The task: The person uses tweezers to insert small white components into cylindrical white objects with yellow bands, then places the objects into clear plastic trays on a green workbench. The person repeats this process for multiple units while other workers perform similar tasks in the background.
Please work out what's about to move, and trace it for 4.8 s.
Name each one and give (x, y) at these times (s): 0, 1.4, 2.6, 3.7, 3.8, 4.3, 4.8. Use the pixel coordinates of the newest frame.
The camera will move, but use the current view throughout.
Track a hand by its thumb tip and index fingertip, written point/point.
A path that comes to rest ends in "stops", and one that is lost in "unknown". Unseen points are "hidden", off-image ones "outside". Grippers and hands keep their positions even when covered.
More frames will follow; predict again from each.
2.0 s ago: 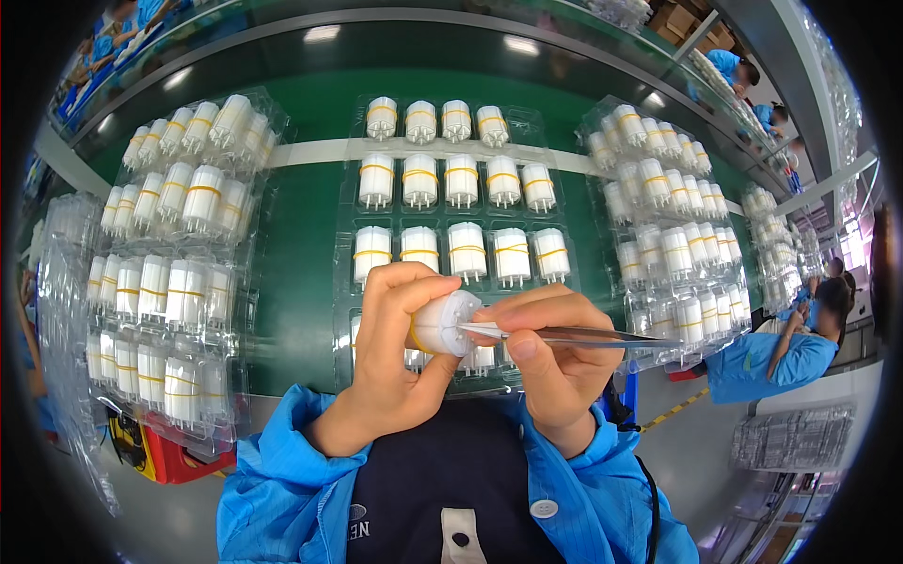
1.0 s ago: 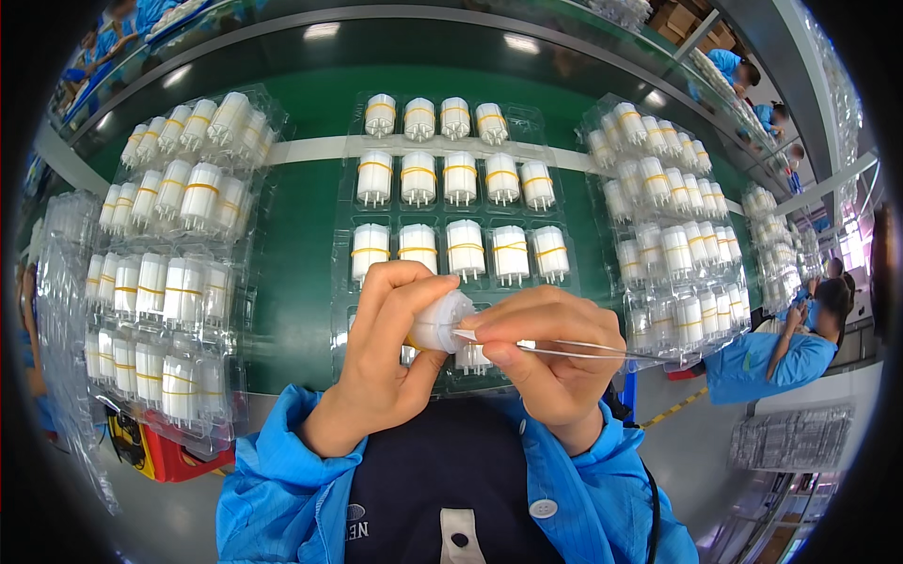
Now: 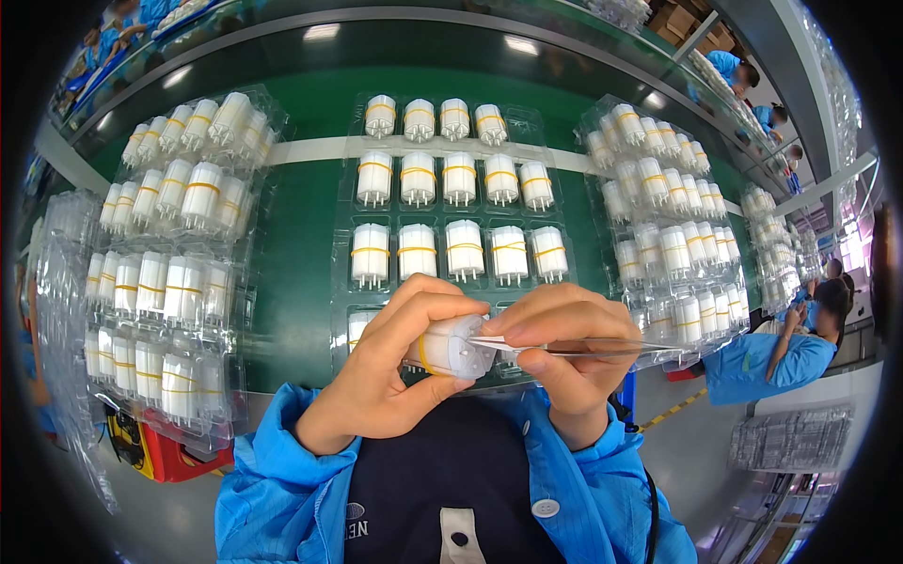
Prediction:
metal tweezers with white tips: (576, 347) (590, 317) (568, 328) (655, 280) (647, 280) (600, 287) (558, 244)
white cylindrical bundle with yellow band: (456, 347) (440, 314) (452, 318) (444, 308) (478, 312) (521, 112) (505, 128)
left hand: (464, 382)/(480, 311) (462, 348)/(453, 282) (443, 344)/(459, 273) (473, 354)/(447, 245) (530, 354)/(496, 217) (534, 133)/(518, 94) (518, 145)/(495, 96)
right hand: (509, 357)/(510, 335) (534, 321)/(532, 298) (501, 330)/(500, 312) (633, 267)/(626, 255) (622, 266)/(617, 256) (597, 280)/(581, 286) (555, 253)/(558, 237)

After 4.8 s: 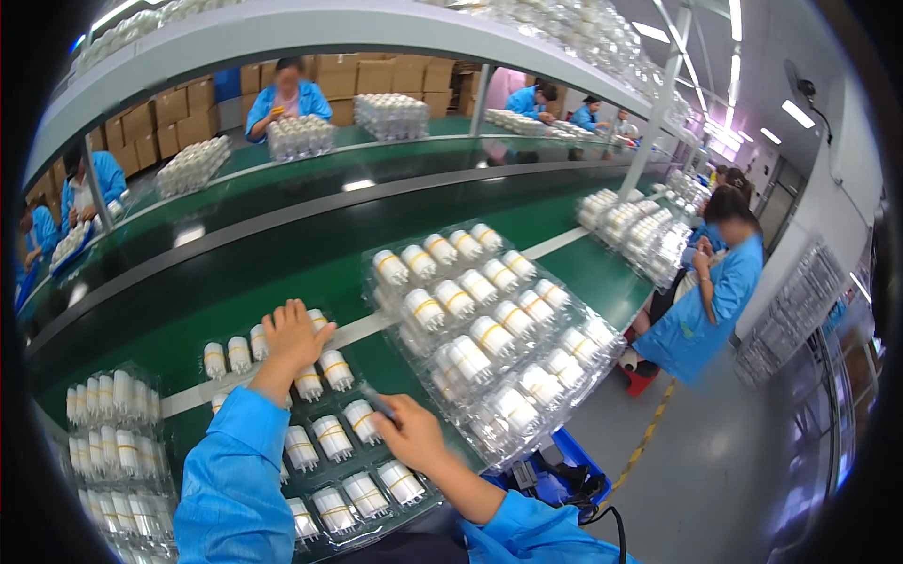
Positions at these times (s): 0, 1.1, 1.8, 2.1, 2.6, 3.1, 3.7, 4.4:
metal tweezers with white tips: (381, 405) (354, 351) (333, 334) (285, 307) (142, 347) (141, 391) (127, 388) (166, 417)
white cylindrical bundle with yellow band: (316, 321) (321, 341) (288, 310) (245, 268) (121, 318) (121, 373) (111, 367) (123, 375)
clear plastic tray of white cylinders: (296, 417) (293, 432) (240, 444) (195, 423) (107, 453) (112, 477) stops
left hand: (330, 332)/(297, 299) (274, 560)/(214, 518) outside/(166, 523) unknown
right hand: (379, 414)/(380, 399) (348, 360)/(355, 370) (309, 341)/(309, 341) (253, 313)/(255, 322) (122, 354)/(126, 363) (125, 394)/(135, 407) (114, 399)/(118, 405) (149, 426)/(164, 436)

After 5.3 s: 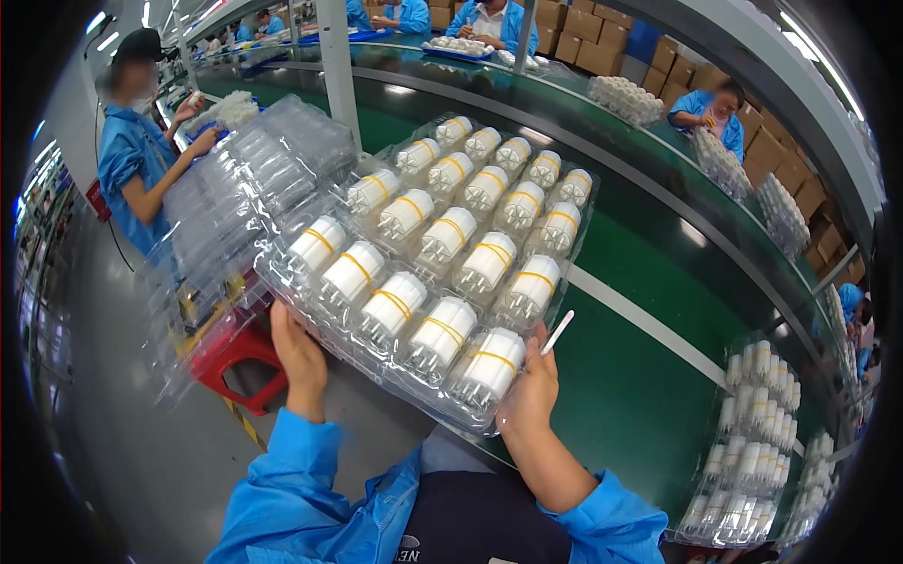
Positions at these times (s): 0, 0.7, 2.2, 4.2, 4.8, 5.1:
metal tweezers with white tips: (552, 340) hidden hidden (666, 507) (709, 475) (704, 442)
clear plastic tray of white cylinders: (763, 439) (763, 439) (763, 439) (650, 364) (658, 364) (658, 364)
white cylindrical bundle with yellow band: (734, 513) (734, 513) (734, 513) (552, 402) (565, 417) (603, 430)
stack of empty clear plastic trays: (247, 197) (240, 129) (346, 195) stops
left hand: (274, 308)/(290, 282) (148, 189)/(148, 182) (341, 405)/(345, 406) (585, 305)/(585, 264) (563, 437)/(578, 410) (594, 452)/(610, 403)

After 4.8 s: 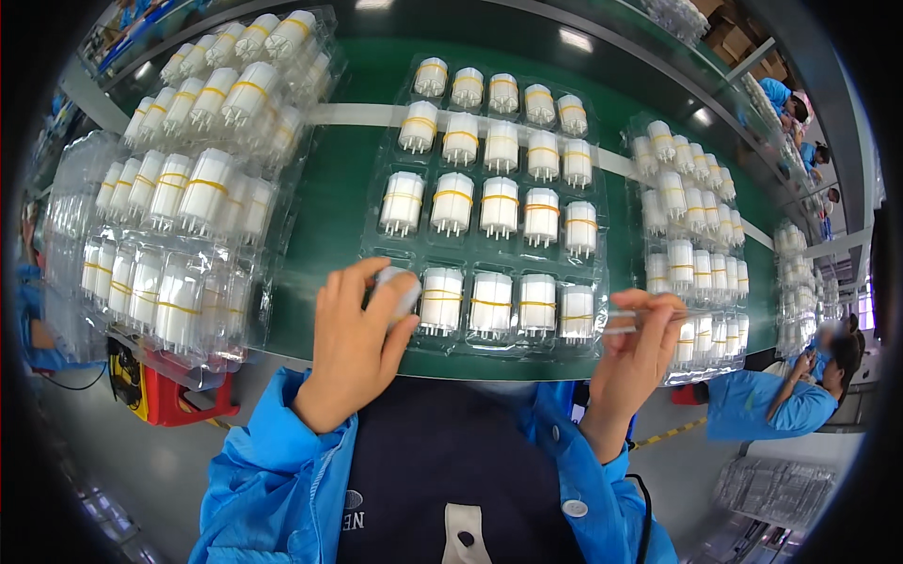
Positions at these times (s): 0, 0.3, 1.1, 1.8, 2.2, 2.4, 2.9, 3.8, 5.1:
metal tweezers with white tips: (649, 316) (603, 290) (557, 328) (550, 329) (546, 338) (541, 348) (551, 320) (549, 317) (528, 357)
white cylindrical bundle with yellow band: (397, 293) (432, 302) (429, 307) (425, 309) stops
left hand: (408, 319)/(405, 280) (440, 335)/(423, 264) (447, 342)/(435, 264) (445, 344)/(435, 268) (444, 348)/(440, 273) (436, 342)/(440, 273) (440, 347)/(437, 275) (434, 342)/(437, 279) (438, 340)/(435, 277)
right hand: (666, 310)/(654, 304) (582, 309)/(577, 270) (490, 334)/(487, 301) (485, 335)/(484, 307) (477, 340)/(473, 319) (467, 341)/(462, 321) (488, 333)/(482, 306) (485, 331)/(480, 308) (455, 338)/(454, 321)

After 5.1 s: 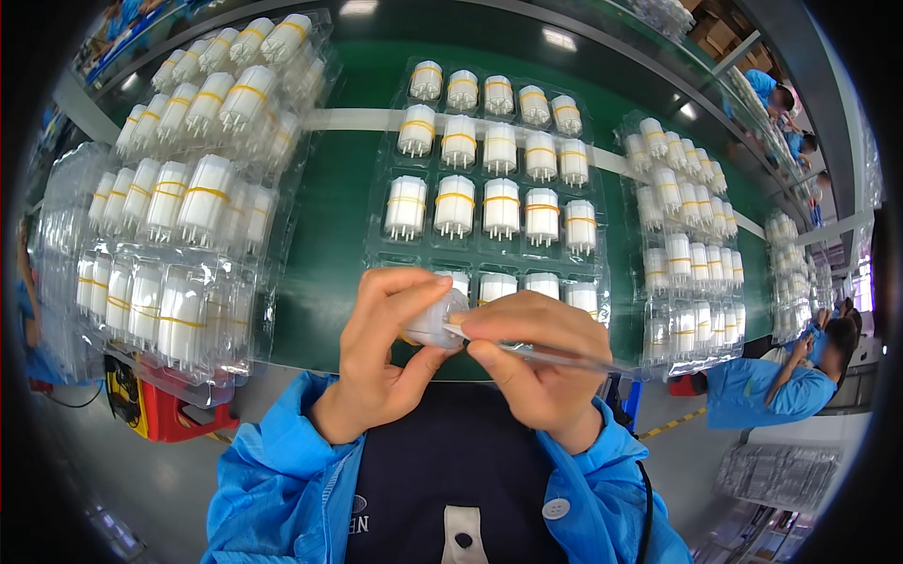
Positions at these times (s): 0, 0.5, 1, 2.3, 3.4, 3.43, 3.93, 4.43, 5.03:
metal tweezers with white tips: (543, 354) (558, 322) (554, 326) (550, 342) (567, 312) (567, 311) (559, 301) (555, 297) (559, 309)
white cylindrical bundle with yellow band: (436, 319) (431, 324) (428, 323) (428, 323) (425, 344) stops
left hand: (448, 343)/(446, 281) (444, 338)/(436, 292) (443, 342)/(429, 289) (436, 339)/(435, 288) (448, 372)/(431, 308) stops
right hand: (470, 339)/(469, 323) (493, 330)/(491, 306) (495, 333)/(492, 305) (469, 337)/(468, 317) (505, 327)/(493, 311) (503, 326)/(492, 310) (500, 318)/(486, 305) (502, 317)/(489, 305) (499, 326)/(488, 312)

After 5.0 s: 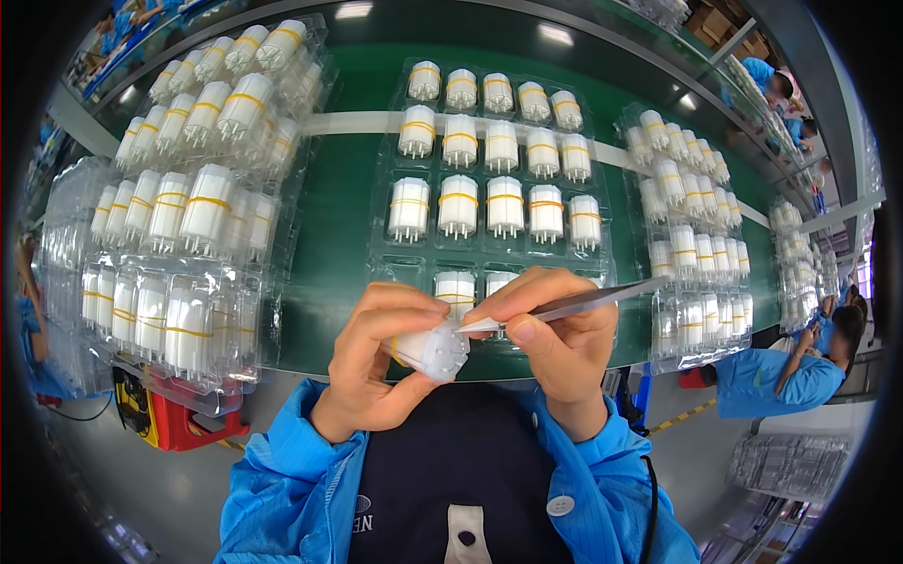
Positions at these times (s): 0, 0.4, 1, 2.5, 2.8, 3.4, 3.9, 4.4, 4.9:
metal tweezers with white tips: (564, 306) (564, 332) (560, 340) (575, 320) (573, 313) (570, 320) (566, 326) (563, 325) (554, 354)
white cylindrical bundle with yellow band: (429, 347) (427, 343) (427, 340) (424, 338) (426, 341) (415, 326) (416, 331) (415, 330) (408, 346)
left hand: (453, 373)/(435, 316) (452, 376)/(435, 313) (452, 372)/(437, 308) (449, 373)/(433, 305) (449, 371)/(436, 309) (444, 364)/(414, 292) (446, 365)/(416, 299) (443, 360)/(416, 296) (439, 366)/(400, 318)
right hand: (504, 325)/(493, 312) (485, 334)/(480, 321) (478, 337)/(475, 324) (498, 332)/(493, 311) (499, 324)/(494, 308) (500, 330)/(492, 301) (494, 331)/(491, 306) (491, 327)/(485, 305) (473, 347)/(471, 330)

